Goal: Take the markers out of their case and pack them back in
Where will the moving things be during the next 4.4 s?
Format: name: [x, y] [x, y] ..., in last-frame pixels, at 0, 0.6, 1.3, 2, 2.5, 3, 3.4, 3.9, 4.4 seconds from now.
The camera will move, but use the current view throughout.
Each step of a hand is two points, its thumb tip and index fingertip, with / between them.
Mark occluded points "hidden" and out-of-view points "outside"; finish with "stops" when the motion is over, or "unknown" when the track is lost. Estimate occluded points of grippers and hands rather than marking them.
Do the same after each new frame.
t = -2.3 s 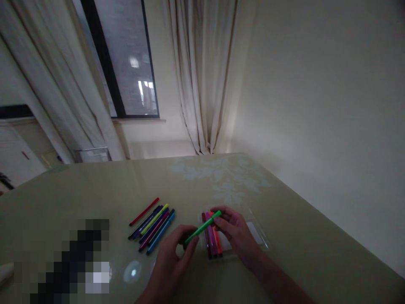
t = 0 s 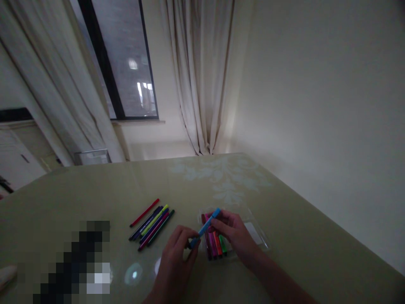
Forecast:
clear plastic marker case: [233, 236] [231, 240] [229, 242] [229, 241] [229, 241] [229, 241] [229, 241] [228, 241] [221, 241]
light blue marker: [205, 228] [221, 232] [218, 236] [216, 241] stops
yellow marker: [154, 220] [154, 220] [154, 220] [154, 220] [158, 217] [173, 212] [207, 227] [225, 226] [217, 237]
left hand: [197, 240]/[198, 241] [210, 263]/[222, 246] [211, 263]/[223, 249] [148, 220]/[151, 221] [149, 223]/[150, 227] [170, 219]/[171, 221] [205, 241]/[207, 243] [213, 266]/[220, 247] [212, 269]/[214, 245]
right hand: [211, 219]/[207, 217] [219, 221]/[217, 218] [218, 229]/[219, 228] [219, 228]/[220, 230] [218, 224]/[219, 228] [213, 222]/[213, 226] [209, 222]/[205, 224] [223, 213]/[218, 213] [215, 224]/[211, 221]

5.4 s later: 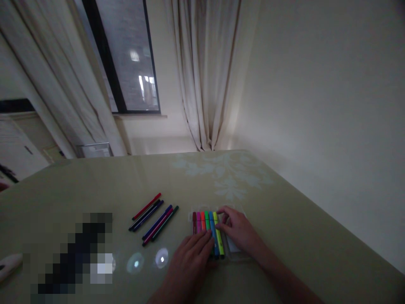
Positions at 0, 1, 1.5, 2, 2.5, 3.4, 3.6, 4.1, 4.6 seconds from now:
clear plastic marker case: [224, 236] [228, 241] [228, 240] [228, 240] [228, 240] [211, 234] stops
yellow marker: [219, 235] [223, 240] [220, 238] [206, 230] stops
dark green marker: [165, 223] [165, 223] [165, 223] [171, 217] [207, 226] [219, 227] [215, 231] stops
magenta marker: [158, 227] [158, 227] [158, 227] [158, 227] [158, 227] [158, 227] [158, 227] [158, 227] [169, 215]
left hand: [212, 259]/[217, 239] [219, 267]/[225, 246] [220, 264]/[228, 248] [166, 221]/[165, 221] [205, 240]/[204, 229] [203, 261]/[211, 233] [210, 265]/[221, 244] [214, 261]/[222, 246] [162, 219]/[164, 221]
right hand: [219, 225]/[216, 216] [221, 218]/[211, 216] [220, 219]/[211, 215] [219, 218]/[212, 214] [212, 216]/[212, 209] [216, 211]/[216, 206] [213, 218]/[213, 214] [215, 222]/[213, 226] [213, 220]/[210, 221]

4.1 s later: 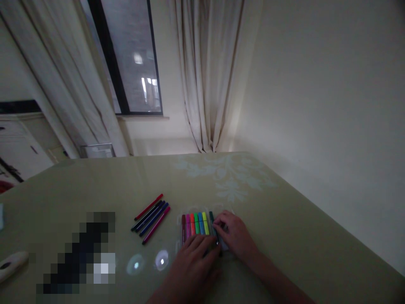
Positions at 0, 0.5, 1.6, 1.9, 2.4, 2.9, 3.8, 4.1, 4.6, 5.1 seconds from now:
magenta marker: [156, 225] [171, 216] [225, 229] [221, 230] [222, 235] stops
dark blue marker: [154, 220] [154, 220] [154, 220] [154, 220] [154, 220] [175, 212] [212, 225] [228, 223] [223, 232] [226, 239]
dark purple marker: [151, 217] [151, 217] [151, 217] [151, 217] [151, 217] [151, 217] [151, 217] [151, 217] [151, 217] [159, 208]
left hand: [215, 264]/[223, 248] [164, 220]/[165, 222] [211, 259]/[223, 246] [215, 263]/[226, 249] [187, 231]/[193, 224] [171, 220]/[172, 221] [204, 247]/[213, 243] [211, 262]/[223, 250] [215, 265]/[226, 249] [156, 218]/[156, 210]
right hand: [216, 225]/[214, 228] [214, 222]/[211, 223] [219, 216]/[216, 220] [216, 220]/[214, 221] [218, 220]/[217, 224] [213, 222]/[212, 225] [213, 224]/[206, 216] [224, 210]/[218, 208] [222, 223]/[221, 223] [221, 221]/[221, 225]

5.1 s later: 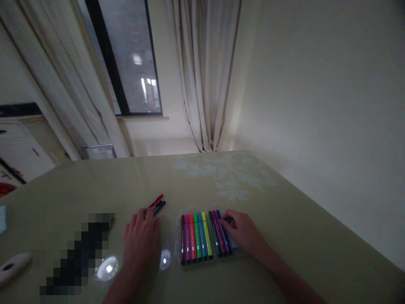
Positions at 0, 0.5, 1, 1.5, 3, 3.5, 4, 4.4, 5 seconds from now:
dark purple marker: [159, 209] [193, 213] [229, 221] [222, 233] stops
black marker: [158, 205] [158, 205] [158, 205] [158, 205] [208, 230] [209, 230] [228, 229] [225, 233] [227, 237]
left hand: [156, 218]/[157, 210] [184, 222]/[185, 222] [209, 253]/[221, 242] [209, 257]/[224, 244] [203, 237]/[203, 236] [204, 240]/[208, 234] [212, 253]/[223, 242] [212, 256]/[224, 245] [147, 213]/[145, 209]
right hand: [222, 221]/[222, 225] [212, 221]/[210, 223] [226, 208]/[227, 215] [224, 226]/[223, 225] [212, 222]/[207, 224] [214, 219]/[208, 221] [224, 219]/[223, 219] [224, 224]/[226, 225] [222, 216]/[224, 222]

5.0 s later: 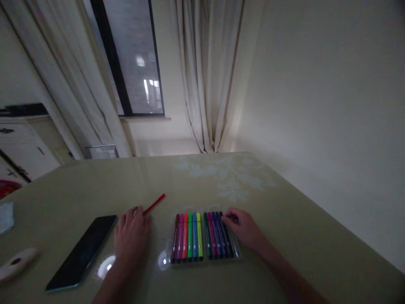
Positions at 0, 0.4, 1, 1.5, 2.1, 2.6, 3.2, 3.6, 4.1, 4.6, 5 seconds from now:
clear plastic marker case: [204, 236] [204, 236] [204, 236] [204, 236] [204, 236] [203, 236] [202, 223] [202, 227] [200, 227] [194, 223] [198, 229]
red marker: [152, 207] [205, 213] [212, 223] [233, 230] [231, 234] [231, 234] hidden hidden hidden hidden hidden
left hand: [148, 213]/[146, 208] [192, 223]/[191, 221] [200, 237]/[204, 240] [213, 255]/[223, 243] [214, 255]/[223, 243] [192, 230]/[191, 219] [199, 230]/[190, 205] [205, 240]/[202, 212] [205, 240]/[201, 212] [200, 234]/[198, 210] [201, 238]/[203, 214]
right hand: [223, 217]/[225, 223] [215, 217]/[213, 223] [216, 217]/[209, 218] [228, 218]/[227, 220] [229, 224]/[227, 223] [229, 219]/[231, 225] [217, 221]/[209, 218] [212, 246]/[199, 228] [211, 253]/[196, 234] [209, 247]/[192, 229] [218, 226]/[206, 209]

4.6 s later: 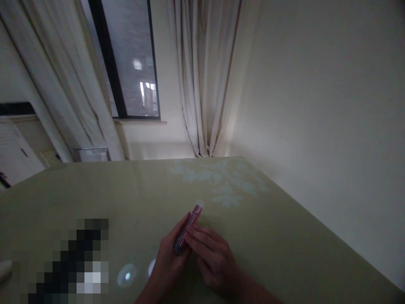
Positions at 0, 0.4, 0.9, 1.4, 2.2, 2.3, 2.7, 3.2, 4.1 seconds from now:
clear plastic marker case: [188, 229] [192, 235] [192, 235] [206, 234] [253, 204] [253, 204] [253, 204] [238, 207] [197, 236]
right hand: [203, 253]/[186, 235] [212, 231]/[200, 214] [214, 230]/[202, 213] [207, 234]/[203, 216] [234, 212]/[231, 200] [224, 218]/[222, 206] [223, 219]/[221, 209] [236, 207]/[237, 198] [203, 251]/[199, 222]

